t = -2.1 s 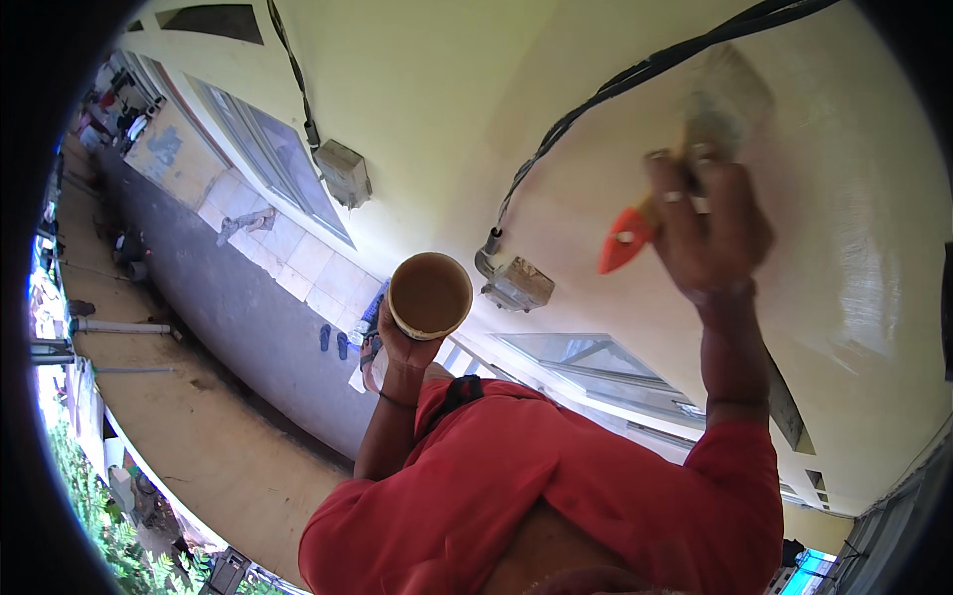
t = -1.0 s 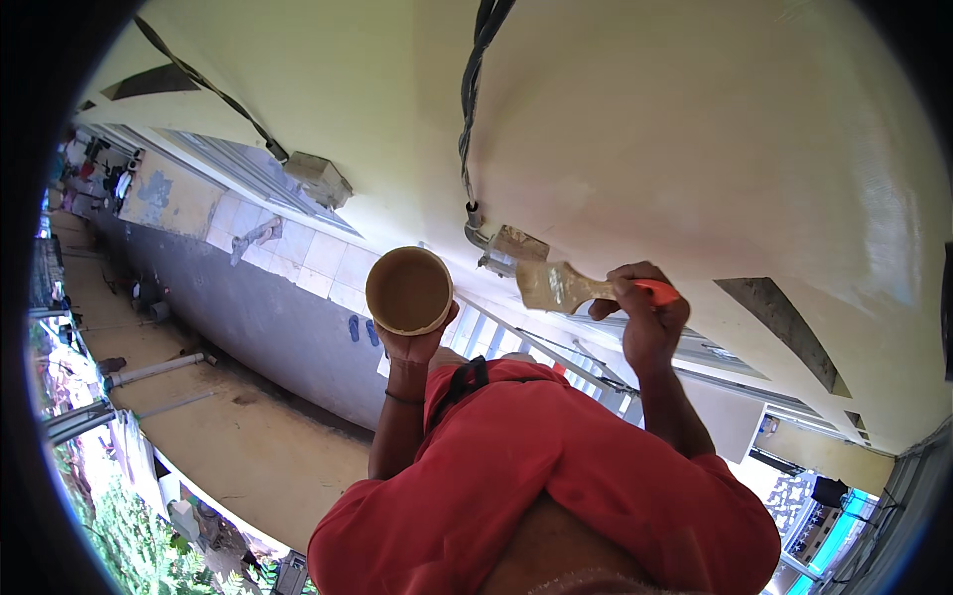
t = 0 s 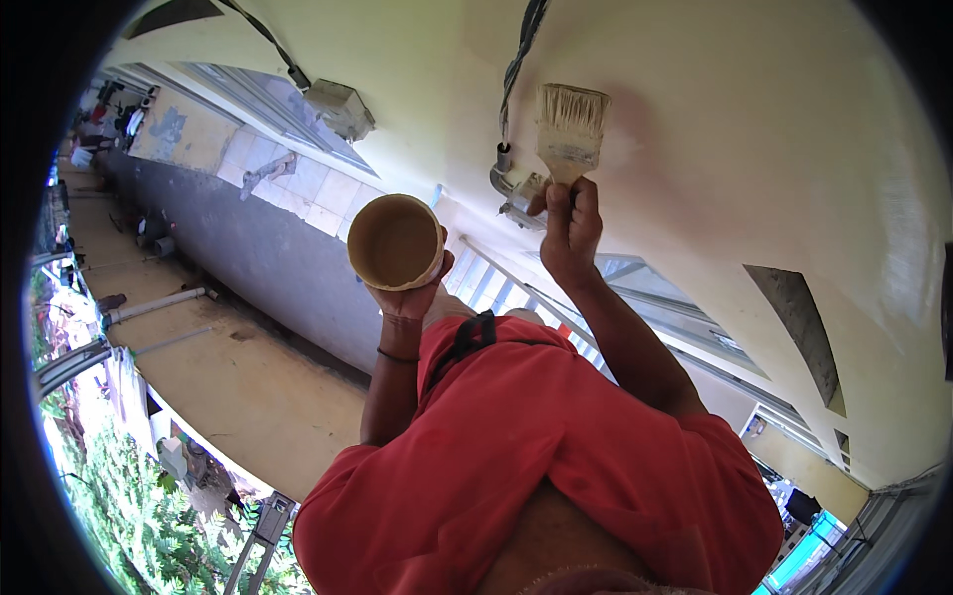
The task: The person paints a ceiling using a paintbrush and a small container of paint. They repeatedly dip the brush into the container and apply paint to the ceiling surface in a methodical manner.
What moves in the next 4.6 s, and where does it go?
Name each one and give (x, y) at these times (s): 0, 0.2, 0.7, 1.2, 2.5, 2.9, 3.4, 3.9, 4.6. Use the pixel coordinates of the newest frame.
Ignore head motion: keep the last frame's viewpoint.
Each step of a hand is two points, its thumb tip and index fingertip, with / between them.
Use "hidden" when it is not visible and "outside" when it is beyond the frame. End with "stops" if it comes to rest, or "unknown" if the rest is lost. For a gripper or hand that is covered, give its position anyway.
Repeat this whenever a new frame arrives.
paintbrush with orange-tipped handle: (567, 155) (544, 149) (540, 188) (603, 133) (614, 214) (562, 212) (592, 185) (637, 206) (648, 195)
left hand: (359, 248)/(398, 212) (353, 249)/(392, 216) (351, 251)/(386, 216) (357, 249)/(390, 216) (365, 251)/(402, 219) (364, 246)/(401, 212) (362, 244)/(398, 209) (368, 246)/(406, 213) (375, 235)/(415, 203)
right hand: (553, 185)/(550, 191) (529, 167)/(522, 185) (546, 186)/(532, 198) (641, 141)/(604, 144) (643, 225)/(597, 246) (559, 211)/(552, 221) (601, 182)/(578, 189) (642, 233)/(605, 234) (666, 197)/(637, 197)

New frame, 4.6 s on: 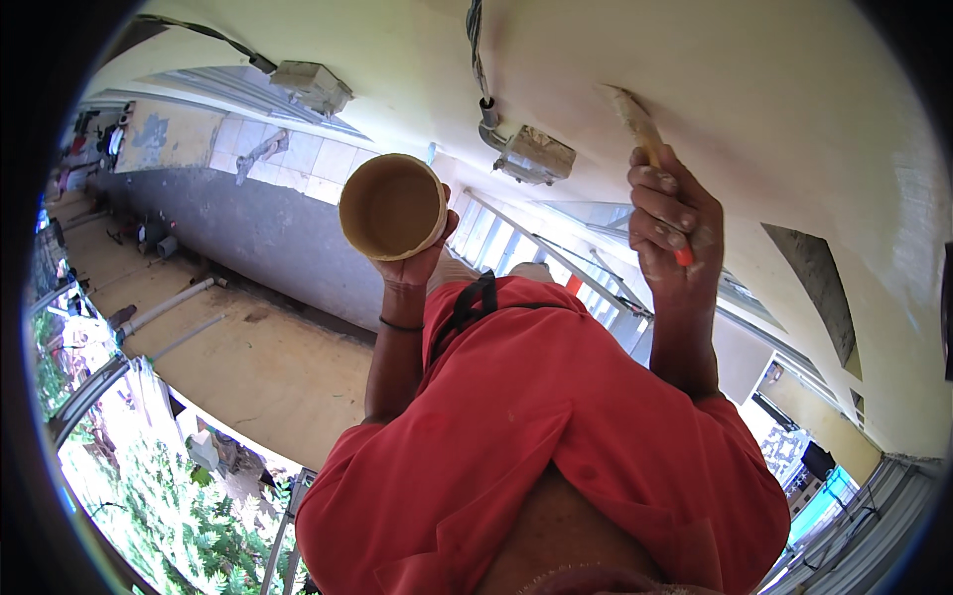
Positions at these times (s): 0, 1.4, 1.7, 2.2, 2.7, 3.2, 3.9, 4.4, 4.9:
small round paint container: (393, 207) (384, 220) (397, 217) (386, 215) (397, 207) (394, 203) (364, 210) (375, 212) (380, 214)
paintbrush with orange-tipped handle: (651, 149) (555, 144) (570, 153) (621, 196) (599, 171) (632, 240) (558, 185) (633, 165) (538, 168)
left hand: (358, 213)/(396, 174) (350, 230)/(384, 191) (361, 225)/(395, 188) (352, 226)/(386, 186) (363, 212)/(400, 176) (362, 209)/(401, 173) (334, 214)/(372, 176) (343, 221)/(379, 180) (342, 219)/(380, 180)
right hand: (672, 150)/(638, 152) (560, 162)/(554, 176) (574, 170)/(574, 187) (617, 213)/(608, 227) (601, 189)/(596, 206) (621, 242)/(608, 247) (558, 185)/(542, 201) (652, 178)/(616, 187) (546, 173)/(527, 184)

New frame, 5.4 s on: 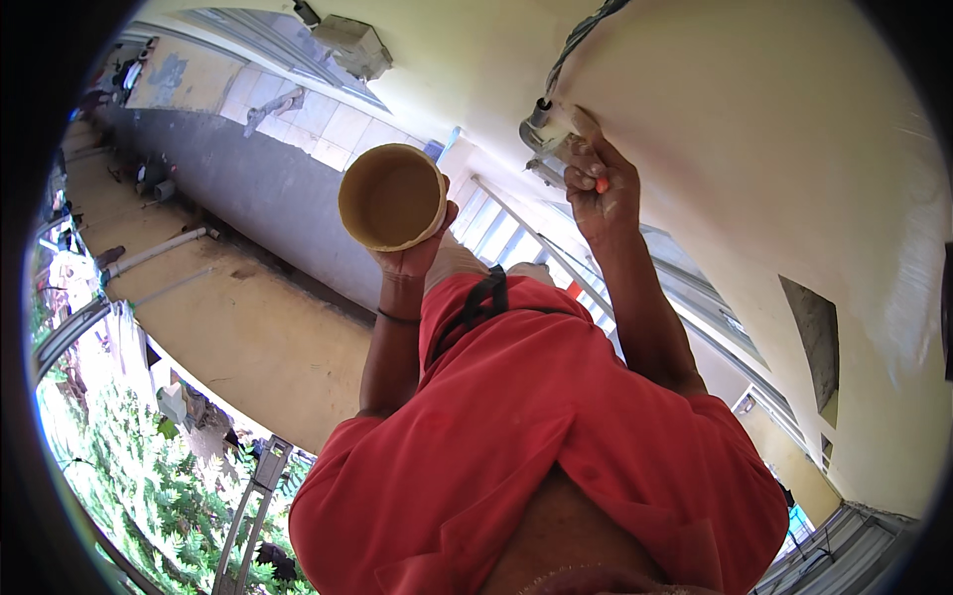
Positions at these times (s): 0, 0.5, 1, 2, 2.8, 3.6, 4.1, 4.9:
small round paint container: (392, 196) (407, 195) (388, 202) (397, 203) (398, 204) (420, 201) (447, 204) (463, 198)
paintbrush with orange-tipped handle: (587, 141) (601, 196) (569, 146) (599, 117) (606, 143) (674, 170) (622, 226) (855, 312)
left hand: (357, 201)/(397, 164) (370, 199)/(410, 163) (353, 207)/(394, 167) (361, 207)/(400, 169) (365, 207)/(402, 169) (386, 196)/(429, 164) (412, 197)/(458, 168) (431, 182)/(484, 166)
right hand: (598, 132)/(575, 121) (610, 213)/(588, 224) (573, 138)/(570, 142) (588, 139)/(572, 152) (622, 142)/(609, 155) (693, 178)/(673, 195) (631, 233)/(611, 251) (840, 355)/(819, 357)

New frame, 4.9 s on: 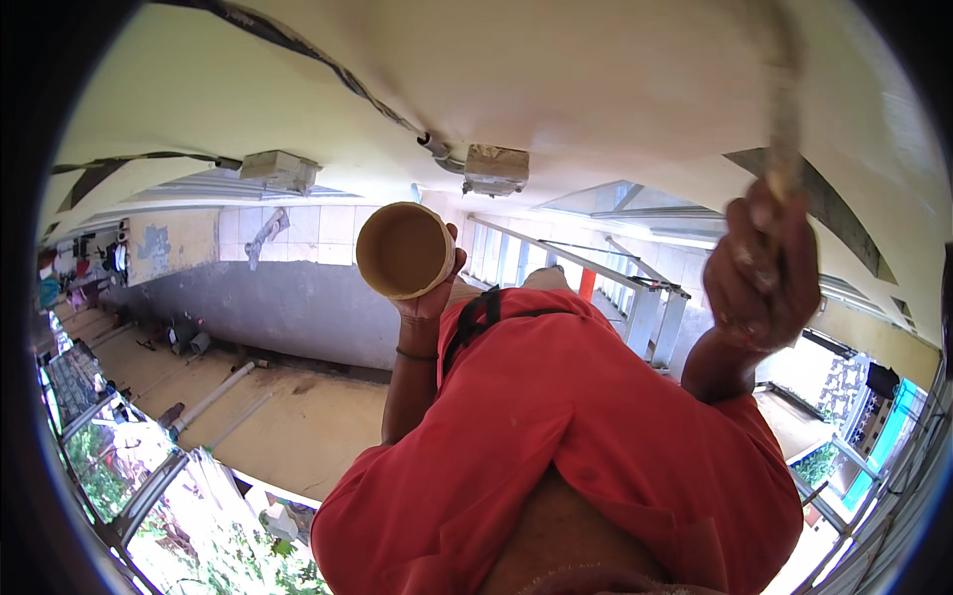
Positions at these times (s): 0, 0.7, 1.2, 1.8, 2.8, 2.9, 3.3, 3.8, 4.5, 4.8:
small round paint container: (405, 250) (474, 249) (482, 244) (533, 247) (522, 249) (517, 251) (527, 257) (600, 272) (631, 273) (625, 275)
paintbrush with orange-tipped handle: (783, 134) (766, 179) (593, 218) (682, 194) (724, 119) (676, 123) (610, 242) (634, 258) (654, 266) (647, 266)
left hand: (373, 250)/(408, 215) (454, 213)/(514, 199) (465, 207)/(524, 198) (526, 208)/(578, 216) (515, 208)/(566, 211) (512, 210)/(562, 212) (528, 216)/(575, 224) (621, 233)/(634, 260) (654, 239)/(647, 270) (645, 242)/(638, 272)
right hand: (804, 197)/(765, 215) (735, 203)/(725, 196) (589, 233)/(592, 245) (656, 223)/(690, 223) (691, 163)/(697, 170) (650, 160)/(660, 166) (608, 268)/(603, 271) (625, 290)/(629, 283) (618, 314)/(646, 316) (609, 314)/(637, 317)

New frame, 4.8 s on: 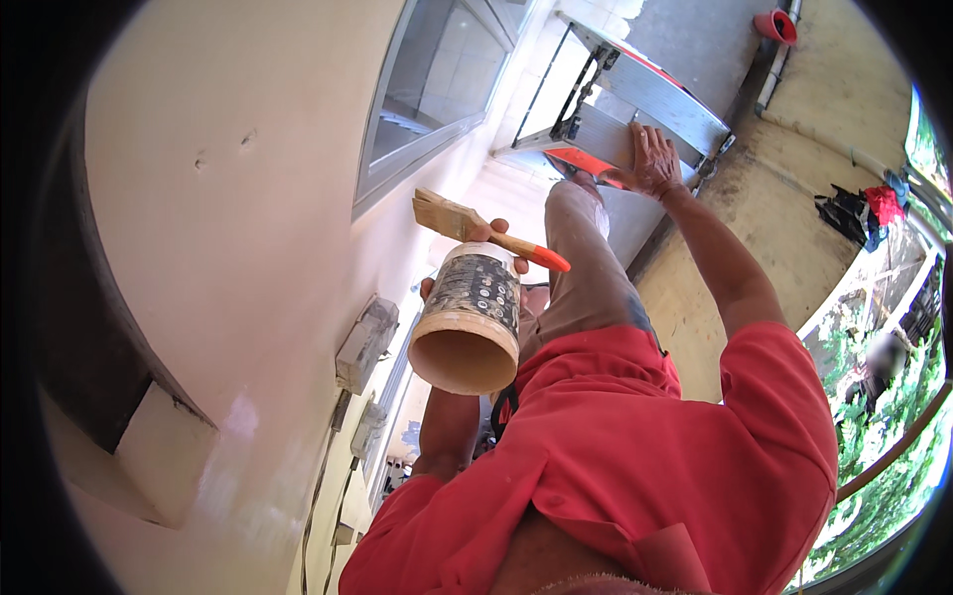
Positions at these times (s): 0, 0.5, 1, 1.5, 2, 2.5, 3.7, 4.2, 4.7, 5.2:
small round paint container: (468, 323) (484, 323) (499, 333) (501, 294) (509, 281) (485, 290) (478, 283) (480, 273) (480, 265) (471, 255)
paintbrush with orange-tipped handle: (482, 231) (482, 246) (486, 267) (486, 240) (486, 231) (460, 244) (472, 213) (476, 218) (464, 218) (454, 209)
left hand: (422, 276)/(501, 227) (436, 287)/(497, 239) (447, 303)/(503, 258) (454, 270)/(502, 234) (459, 262)/(500, 225) (445, 282)/(467, 240) (449, 245)/(473, 206) (454, 248)/(479, 212) (451, 241)/(477, 210) (432, 250)/(457, 204)
right hand: (607, 173)/(633, 123) (610, 160)/(639, 118) (611, 151)/(642, 109) (616, 151)/(648, 109) (621, 150)/(651, 106) (621, 151)/(649, 107) (612, 166)/(637, 121) (612, 156)/(637, 114) (575, 173)/(566, 136) (503, 208)/(493, 195)

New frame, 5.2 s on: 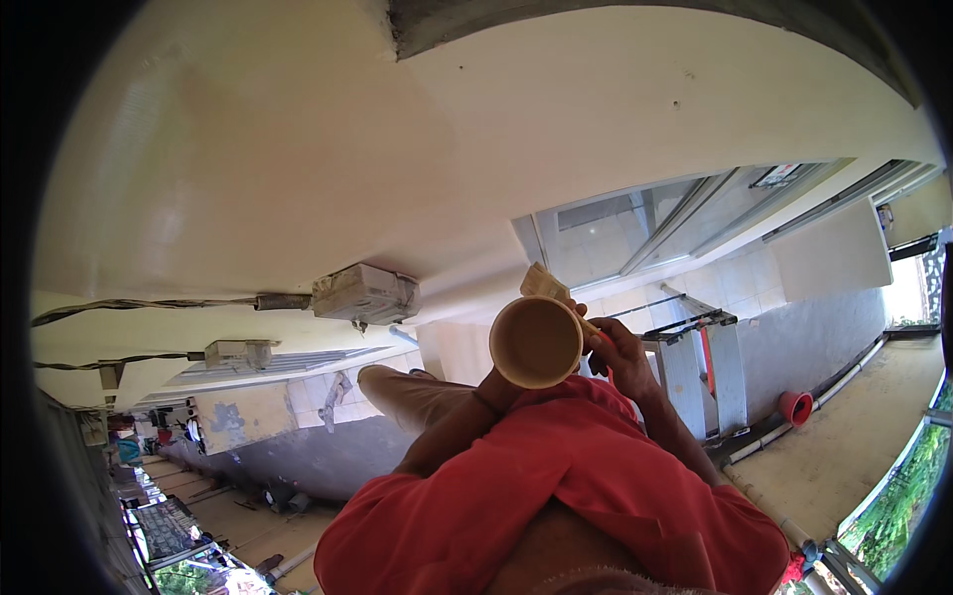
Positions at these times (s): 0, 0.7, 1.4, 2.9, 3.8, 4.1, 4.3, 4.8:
small round paint container: (536, 342) (535, 345) (528, 343) (521, 305) (509, 309) (498, 304) (488, 303) (493, 291)
paintbrush with orange-tipped handle: (563, 302) (611, 289) (632, 283) (516, 297) (528, 315) (532, 306) (532, 307) (569, 296)
left hand: (518, 306)/(571, 301) (508, 316)/(544, 306) (483, 325)/(523, 306) (462, 293)/(502, 272) (463, 301)/(497, 282) (462, 296)/(498, 279) (464, 296)/(499, 281) (487, 283)/(516, 266)
right hand: (592, 337)/(586, 325) (608, 315)/(608, 299) (677, 266)/(654, 273) (511, 307)/(512, 287) (518, 325)/(526, 311) (524, 318)/(534, 306) (524, 318)/(537, 304) (559, 298)/(575, 293)

